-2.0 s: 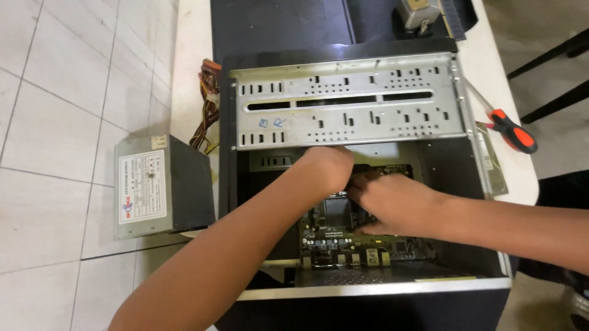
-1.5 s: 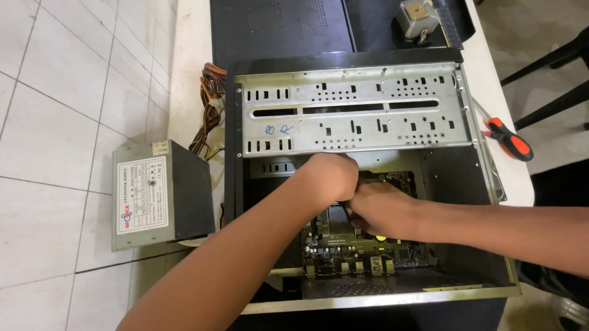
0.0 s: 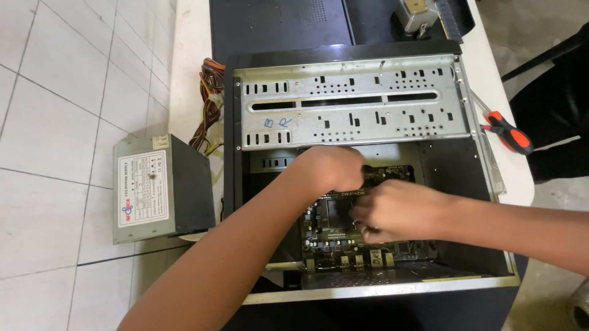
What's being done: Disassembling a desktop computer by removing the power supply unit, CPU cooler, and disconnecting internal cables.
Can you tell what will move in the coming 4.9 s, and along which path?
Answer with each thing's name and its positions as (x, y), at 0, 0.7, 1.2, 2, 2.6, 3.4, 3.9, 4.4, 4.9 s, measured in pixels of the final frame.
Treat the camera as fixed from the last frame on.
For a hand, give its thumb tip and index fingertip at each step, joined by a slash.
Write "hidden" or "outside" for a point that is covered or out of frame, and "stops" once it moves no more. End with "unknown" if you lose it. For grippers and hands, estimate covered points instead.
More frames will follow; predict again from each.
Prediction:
black plastic cooler retention bracket: (363, 208) (363, 208) (367, 200) (420, 166) (435, 162) (452, 151) (448, 150) (426, 140) (426, 142)
small silver screw: hidden hidden hidden (427, 190) (443, 175) hidden hidden hidden hidden
left hand: (357, 179)/(346, 189) (339, 183)/(335, 186) (384, 179)/(399, 191) (428, 159)/(429, 148) (428, 180)/(450, 146) (453, 180)/(458, 148) (448, 173)/(434, 150) (433, 155)/(422, 136) (432, 158)/(420, 138)
right hand: (366, 230)/(372, 227) (391, 225)/(394, 229) (368, 234)/(374, 235) (429, 195)/(428, 190) (446, 184)/(452, 186) (449, 179)/(454, 180) (432, 184)/(458, 186) (442, 243)/(422, 205) (427, 210)/(416, 236)

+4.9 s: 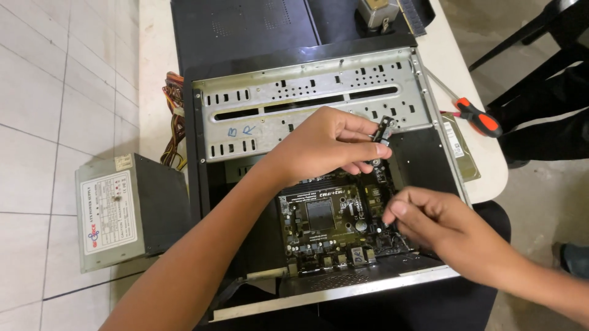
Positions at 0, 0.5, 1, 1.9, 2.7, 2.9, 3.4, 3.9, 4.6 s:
black plastic cooler retention bracket: (380, 138) (395, 158) (403, 172) hidden (388, 47) hidden hidden hidden hidden
small silver screw: (387, 223) (432, 158) hidden hidden hidden hidden hidden hidden hidden
left hand: (388, 154)/(381, 133) (391, 180)/(389, 151) (398, 194)/(402, 162) (406, 155)/(373, 191) (377, 166)/(379, 173) (339, 173)/(329, 191) (301, 185)/(300, 195) (301, 185)/(305, 181) (313, 184)/(310, 188)
right hand: (396, 204)/(387, 231) (439, 167)/(436, 163) (417, 175)/(424, 176) (416, 174)/(409, 158) (403, 41)/(394, 42) (409, 31)/(406, 24) (362, 219)/(356, 220) (309, 243)/(307, 215) (310, 233)/(299, 214)

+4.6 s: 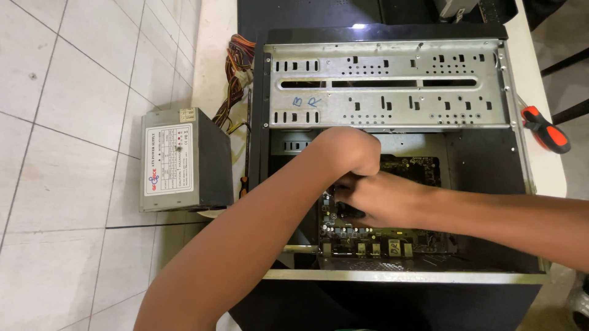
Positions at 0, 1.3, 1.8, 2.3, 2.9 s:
left hand: (363, 170)/(356, 174) (358, 176)/(361, 171) (375, 179)/(362, 173) (371, 177)/(362, 175) (372, 173)/(362, 176)
right hand: (351, 217)/(340, 198) (337, 204)/(343, 202) (317, 201)/(330, 189) (329, 204)/(335, 194) (329, 202)/(336, 193)

